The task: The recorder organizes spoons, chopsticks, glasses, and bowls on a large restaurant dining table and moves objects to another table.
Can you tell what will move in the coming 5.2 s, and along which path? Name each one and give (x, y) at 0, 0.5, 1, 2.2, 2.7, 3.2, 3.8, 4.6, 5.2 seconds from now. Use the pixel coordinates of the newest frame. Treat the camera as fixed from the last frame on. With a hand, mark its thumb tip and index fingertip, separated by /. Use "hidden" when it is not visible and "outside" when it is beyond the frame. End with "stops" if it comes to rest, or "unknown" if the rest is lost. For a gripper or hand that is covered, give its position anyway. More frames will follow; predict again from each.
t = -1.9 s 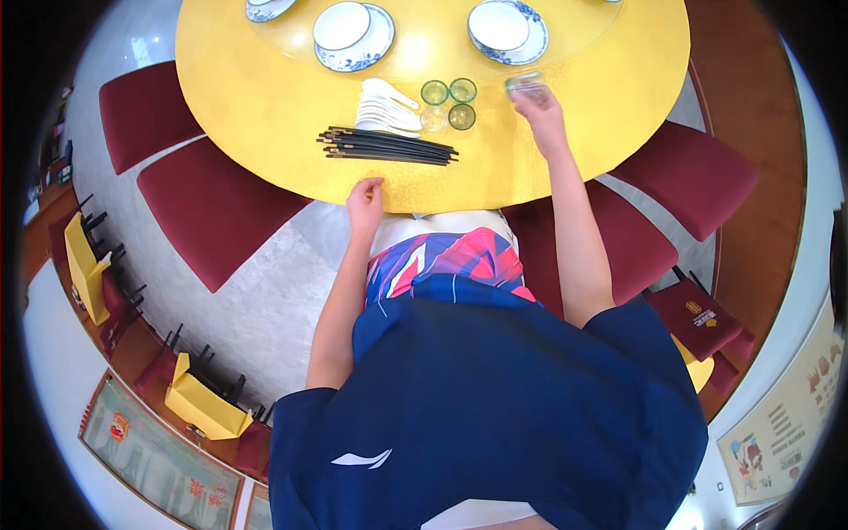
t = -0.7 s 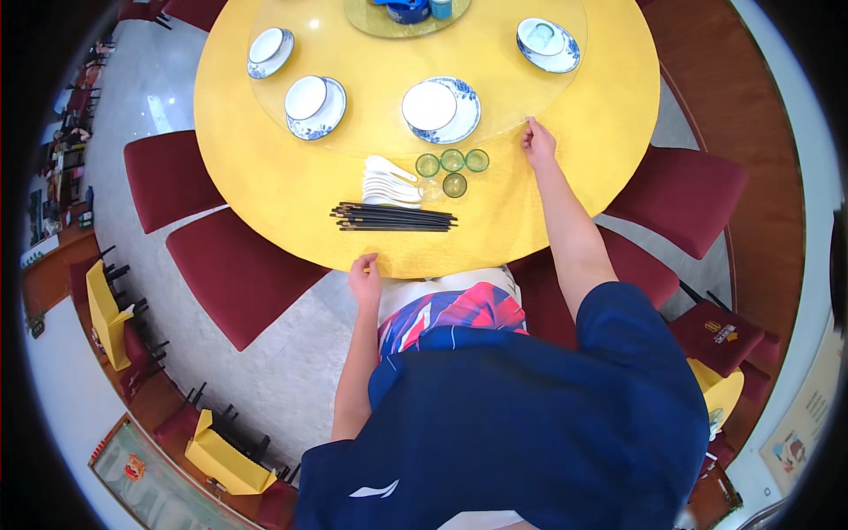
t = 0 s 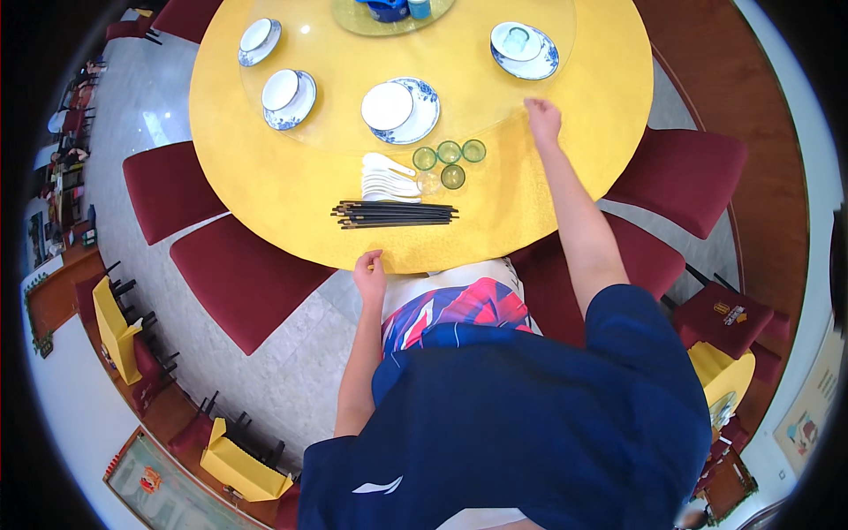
green drinking glass: (517, 40) (492, 52) (534, 113) (475, 174) stops
green drinking glass: hidden hidden hidden hidden (532, 38) (532, 38) (481, 76) (501, 143) (493, 146)
green drinking glass: hidden hidden hidden hidden hidden hidden (544, 18) (544, 18) (469, 84)
glass turntable: (394, 29) (380, 81) (380, 81) (380, 81) (393, 34) (397, 40) (400, 88) stops
right hand: (522, 100)/(530, 100) (487, 57)/(497, 38) (538, 116)/(538, 106) (499, 76)/(509, 72) (538, 85)/(548, 91) (508, 106)/(510, 113) (478, 74)/(481, 52) (496, 159)/(508, 135) (479, 99)/(482, 72)

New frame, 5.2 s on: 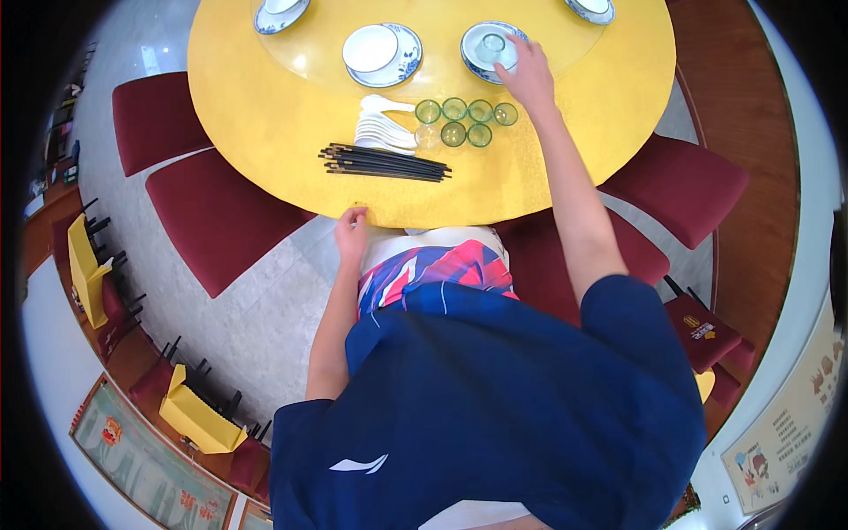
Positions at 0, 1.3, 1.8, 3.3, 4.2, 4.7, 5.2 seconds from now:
green drinking glass: (493, 48) (507, 139) (504, 133) stops
glass turntable: (427, 20) (427, 20) (445, 29) (366, 2) stops
white bowl with blue rim: (492, 46) (492, 46) (492, 46) (310, 134) (285, 128) (320, 116) (315, 117)
white bowl with blue rim: (592, 4) hidden hidden (560, 49) (317, 110) (330, 111) hidden
left hand: (360, 215)/(363, 210) (359, 211)/(364, 206) (360, 212)/(365, 208) (292, 134)/(301, 137) (260, 129)/(267, 134) (286, 110)/(291, 106) (294, 110)/(293, 103)
right hand: (501, 64)/(510, 39) (496, 150)/(511, 136) (531, 74)/(541, 76) (566, 73)/(562, 80) (341, 101)/(349, 95) (347, 120)/(342, 120) (468, 65)/(461, 70)

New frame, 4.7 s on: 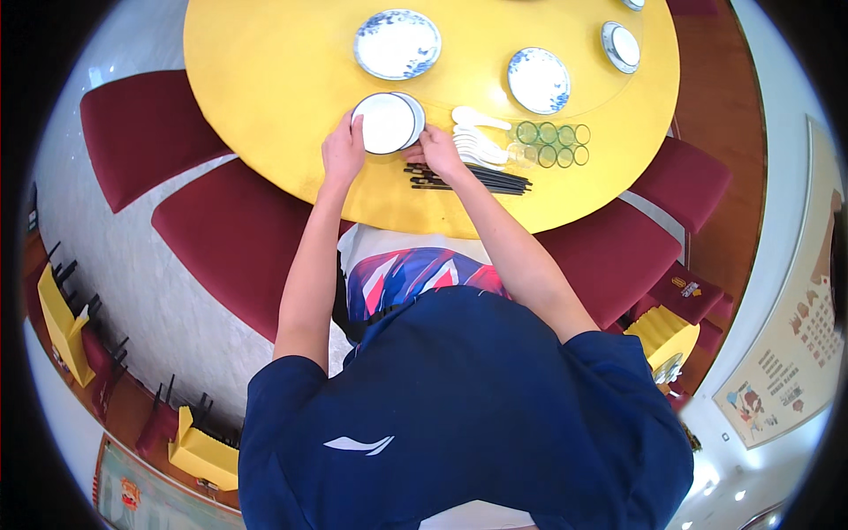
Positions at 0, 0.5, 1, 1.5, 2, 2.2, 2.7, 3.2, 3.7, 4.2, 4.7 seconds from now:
glass turntable: (484, 26) (484, 26) (484, 26) (484, 26) (484, 26) (484, 26) (465, 15) outside outside (499, 4) (499, 4)
white bowl with blue rim: (624, 46) (624, 46) (603, 62) (500, 74) (396, 121) (391, 120) stops
white bowl with blue rim: hidden hidden hidden (642, 40) (642, 40) (642, 40) (642, 40) (642, 40) (642, 40) (605, 69) (540, 69)
left hand: (359, 117)/(357, 111) (362, 116)/(352, 107) (354, 128)/(355, 128) (356, 130)/(364, 124) (359, 129)/(368, 122) (365, 134)/(361, 124) (343, 141)/(348, 134) (337, 133)/(350, 156) (330, 139)/(341, 162) (329, 141)/(338, 165) (335, 138)/(346, 162)
right hand: (420, 130)/(409, 129) (560, 94)/(545, 95) (601, 72)/(599, 78) (515, 84)/(517, 87) (417, 121)/(425, 122) (412, 121)/(425, 128) (595, 101)/(596, 107) (590, 104)/(585, 107) (569, 112)/(566, 118) (604, 83)/(601, 89) (555, 73)/(556, 83)

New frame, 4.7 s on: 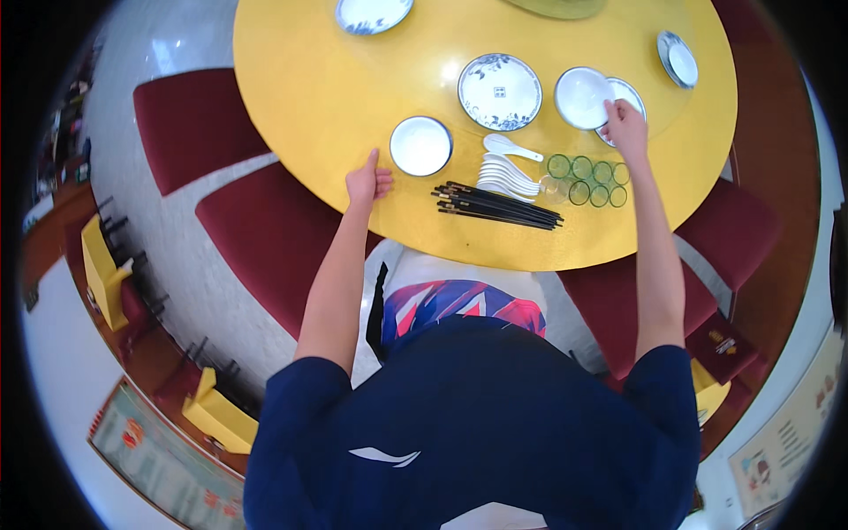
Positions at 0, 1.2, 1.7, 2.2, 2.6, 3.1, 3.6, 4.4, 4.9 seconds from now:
white bowl with blue rim: (584, 98) (422, 143) (422, 143) (422, 143) hidden hidden hidden hidden hidden
white bowl with blue rim: (681, 62) (681, 62) (612, 105) (446, 134) (432, 144) (427, 146) (427, 146) hidden hidden
white bowl with blue rim: hidden (695, 70) (695, 70) (695, 70) (695, 70) (695, 70) (640, 97) (421, 156) (425, 150)
right hand: (604, 102)/(606, 114) (530, 115)/(532, 127) (624, 117)/(622, 125) (474, 130)/(477, 139) (449, 149)/(459, 154) (604, 108)/(605, 121) (643, 113)/(639, 121) (467, 156)/(473, 169) (511, 131)/(514, 150)

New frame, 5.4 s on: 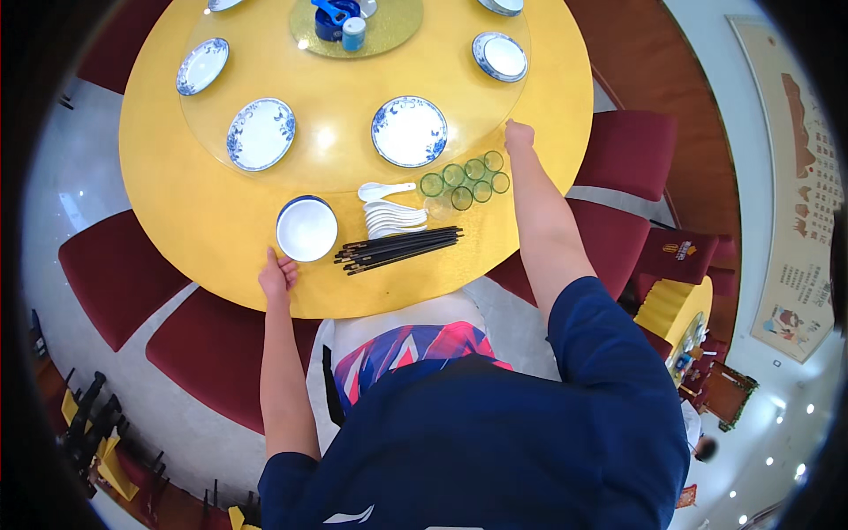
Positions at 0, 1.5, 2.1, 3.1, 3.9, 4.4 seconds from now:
glass turntable: (355, 37) (283, 179) stops
white bowl with blue rim: (504, 56) (359, 156) (296, 239) (325, 239) hidden hidden
white bowl with blue rim: (425, 109) (425, 109) (425, 109) (465, 111) (271, 307) (288, 311)
left hand: (269, 248)/(289, 259) (270, 250)/(293, 259) (297, 235)/(275, 222) (397, 459)/(391, 462) outside outside
right hand: (508, 120)/(508, 128) (394, 145)/(398, 148) (328, 225)/(338, 228) (474, 118)/(478, 125) (342, 212)/(354, 213) (348, 215)/(359, 221)

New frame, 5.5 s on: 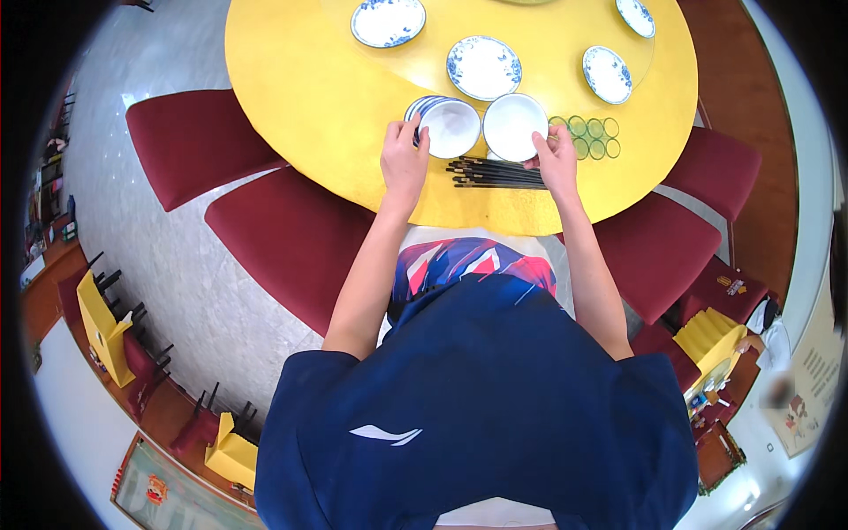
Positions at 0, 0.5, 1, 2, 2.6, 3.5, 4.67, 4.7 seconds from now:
white bowl with blue rim: (449, 129) (447, 128) (444, 135) (384, 111) (423, 113) (448, 113) (461, 103) (461, 103)
white bowl with blue rim: (515, 127) (513, 130) (506, 128) (463, 110) (482, 124) hidden hidden hidden
left hand: (426, 132)/(419, 118) (427, 126)/(415, 107) (425, 122)/(419, 109) (381, 102)/(375, 98) (414, 103)/(402, 99) (430, 105)/(418, 98) (416, 103)/(418, 100) (417, 105)/(418, 101)
right hand: (536, 132)/(539, 134) (528, 135)/(532, 137) (521, 137)/(525, 138) (455, 117)/(463, 115) (460, 111)/(462, 108) (460, 104)/(460, 97) (461, 97)/(470, 95) (461, 97)/(471, 95)

